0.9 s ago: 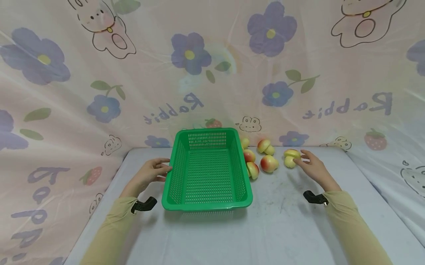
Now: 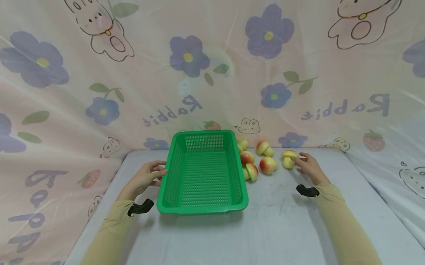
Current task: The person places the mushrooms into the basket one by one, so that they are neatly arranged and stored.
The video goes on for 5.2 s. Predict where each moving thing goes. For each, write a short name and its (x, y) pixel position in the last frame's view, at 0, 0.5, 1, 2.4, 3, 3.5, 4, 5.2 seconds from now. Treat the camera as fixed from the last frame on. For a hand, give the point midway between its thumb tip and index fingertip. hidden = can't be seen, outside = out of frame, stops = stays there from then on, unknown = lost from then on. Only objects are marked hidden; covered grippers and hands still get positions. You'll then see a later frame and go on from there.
yellow toy mushroom with reddish cap: (290, 159) (290, 159) (290, 159) (287, 158) (272, 149) (261, 144) (243, 140) (201, 144)
right hand: (299, 155) (298, 155) (297, 153) (294, 150) (277, 142) (264, 136) (245, 132) (203, 138)

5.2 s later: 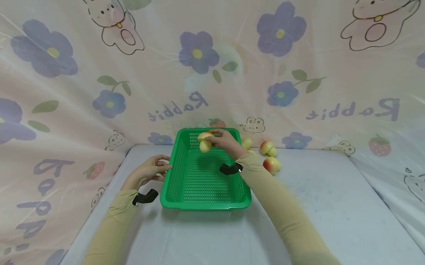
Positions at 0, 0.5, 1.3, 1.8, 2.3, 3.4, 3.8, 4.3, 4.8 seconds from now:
yellow toy mushroom with reddish cap: (206, 141) (198, 150) (192, 162) (191, 164) stops
right hand: (208, 135) (200, 144) (193, 157) (194, 160) (198, 156) (208, 136) (215, 126) (237, 123) (260, 130)

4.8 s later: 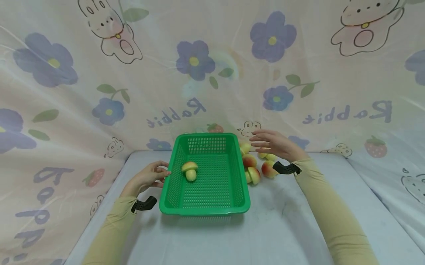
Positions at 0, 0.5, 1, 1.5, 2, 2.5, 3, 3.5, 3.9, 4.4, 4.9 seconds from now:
right hand: (257, 134) (272, 146) (278, 153) (277, 158) (275, 160) (274, 164) stops

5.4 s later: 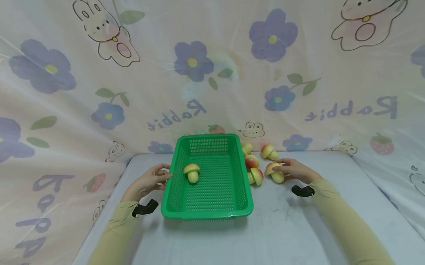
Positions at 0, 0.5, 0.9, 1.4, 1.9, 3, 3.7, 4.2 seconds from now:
yellow toy mushroom with reddish cap: (275, 172) (275, 170) (275, 163) (268, 152) (246, 146) (211, 149) (208, 158) (208, 164)
left hand: (173, 173) (172, 171) (172, 166) (173, 163) stops
right hand: (277, 166) (279, 163) (279, 156) (272, 145) (248, 139) (212, 144) (208, 154) (209, 160)

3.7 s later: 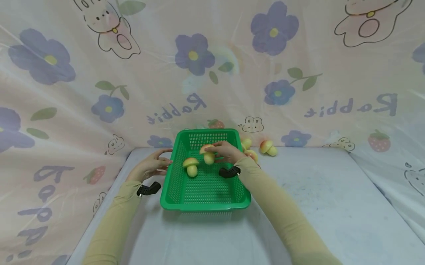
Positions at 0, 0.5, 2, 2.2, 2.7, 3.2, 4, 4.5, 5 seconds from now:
yellow toy mushroom with reddish cap: (208, 153) (208, 159) (208, 166) stops
right hand: (208, 149) (209, 155) (207, 161) (207, 161) (210, 158) (212, 153) (222, 138) (230, 131) (250, 132)

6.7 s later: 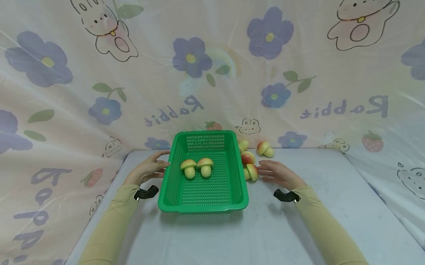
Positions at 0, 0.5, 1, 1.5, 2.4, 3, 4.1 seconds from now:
yellow toy mushroom with reddish cap: (251, 172) (251, 172) (251, 172) (251, 172) (252, 173) (254, 173) (264, 171)
right hand: (263, 164) (260, 166) (256, 169) (254, 170) (255, 171) (257, 171) (270, 168)

